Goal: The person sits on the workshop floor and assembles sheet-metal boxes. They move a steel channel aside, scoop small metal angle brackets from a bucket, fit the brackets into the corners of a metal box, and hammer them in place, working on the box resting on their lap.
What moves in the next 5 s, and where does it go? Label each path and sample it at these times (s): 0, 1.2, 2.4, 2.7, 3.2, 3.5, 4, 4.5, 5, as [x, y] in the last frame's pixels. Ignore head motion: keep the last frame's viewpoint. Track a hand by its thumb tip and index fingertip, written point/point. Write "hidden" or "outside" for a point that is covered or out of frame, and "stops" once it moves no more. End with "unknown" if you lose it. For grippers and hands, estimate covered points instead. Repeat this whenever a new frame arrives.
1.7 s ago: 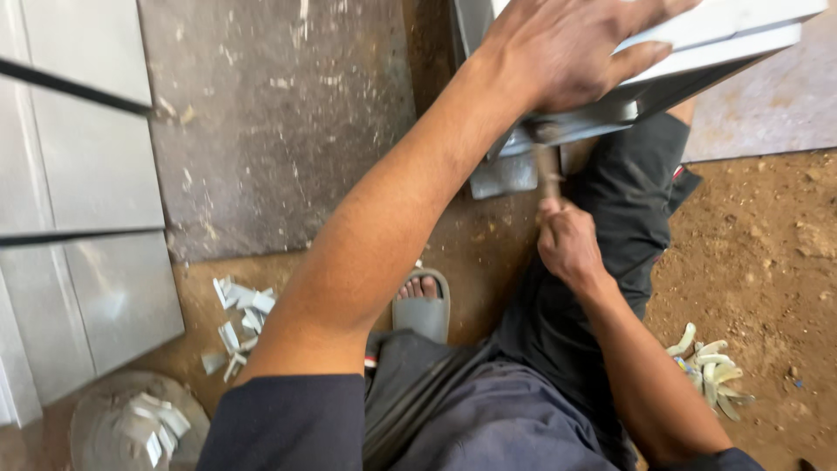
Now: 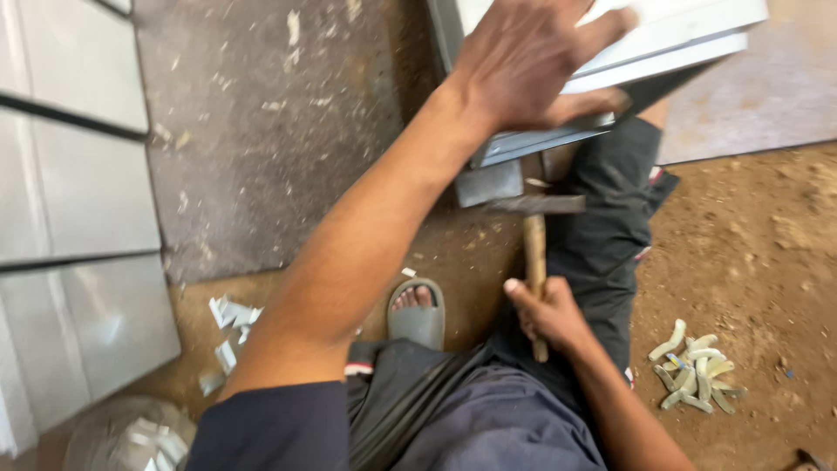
open sheet-metal box: [588, 59] [273, 189] [211, 164] [211, 164] [211, 164] [211, 164] [208, 148] [212, 153] [210, 146]
wooden-handled hammer: [535, 255] [475, 256] [475, 256] [475, 256] [475, 256] [475, 256] [475, 256] [475, 256] [501, 253]
small metal angle bracket: hidden hidden hidden [351, 262] [403, 242] [392, 212] [346, 179] [354, 178] [343, 137]
right hand: [513, 280]/[530, 314] [334, 209]/[347, 213] [467, 264]/[468, 272] [443, 257]/[434, 259] [424, 230]/[407, 239] [399, 208]/[394, 203] [360, 174]/[363, 160] [369, 180]/[364, 166] [487, 276]/[506, 275]

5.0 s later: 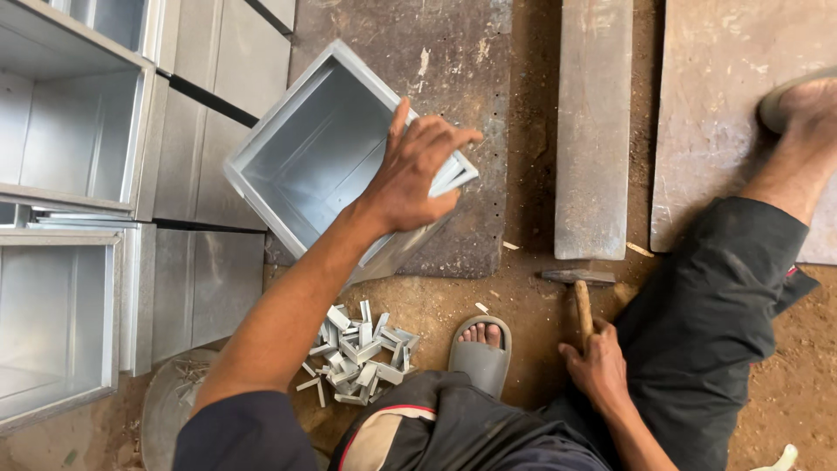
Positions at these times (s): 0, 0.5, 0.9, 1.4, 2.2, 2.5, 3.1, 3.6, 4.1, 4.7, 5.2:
open sheet-metal box: [343, 160] [344, 167] [346, 172] [338, 174] [330, 175] [334, 178] [334, 168] [365, 164] [437, 195] [549, 91] [551, 119]
wooden-handled hammer: [583, 314] [531, 230] [509, 205] [505, 195] [535, 148] [525, 154] [552, 321] [564, 356] stops
small metal angle bracket: [463, 174] [466, 145] [459, 143] [443, 133] [433, 123] [438, 123] [431, 106] [453, 119] hidden hidden hidden
left hand: [451, 188]/[476, 134] [457, 164]/[475, 103] [455, 166]/[471, 98] [448, 156]/[456, 95] [444, 145]/[448, 85] [441, 142]/[446, 88] [440, 113]/[437, 76] [299, 115]/[270, 77] [397, 143]/[379, 97] [595, 158]/[680, 124] [692, 207]/[723, 111]
right hand: [563, 334]/[585, 338] [540, 257]/[528, 281] [524, 212]/[496, 243] [526, 196]/[500, 231] [538, 148]/[530, 191] [526, 147]/[516, 189] [543, 310]/[553, 340] [539, 269]/[552, 245] [544, 198]/[565, 174] [612, 211]/[627, 196] [626, 256]/[655, 240]

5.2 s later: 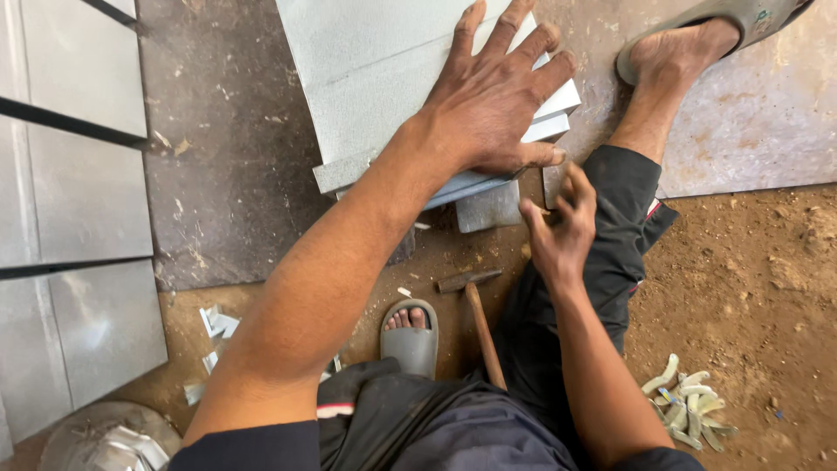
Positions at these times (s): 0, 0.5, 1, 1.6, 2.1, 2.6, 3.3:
open sheet-metal box: [418, 92] [429, 103] [430, 118] [433, 112] [431, 116] [429, 119] [429, 107]
wooden-handled hammer: [481, 321] [505, 278] [519, 206] [508, 212] [523, 210] [530, 213] [512, 207]
left hand: [557, 163]/[568, 67] [597, 83]/[585, 53] [608, 79]/[595, 45] [602, 84]/[592, 54] unknown
right hand: [520, 217]/[542, 197] [509, 301]/[514, 319] [528, 227]/[534, 255] [519, 230]/[527, 258] [524, 233]/[532, 256] [531, 230]/[530, 249] [527, 223]/[531, 248]

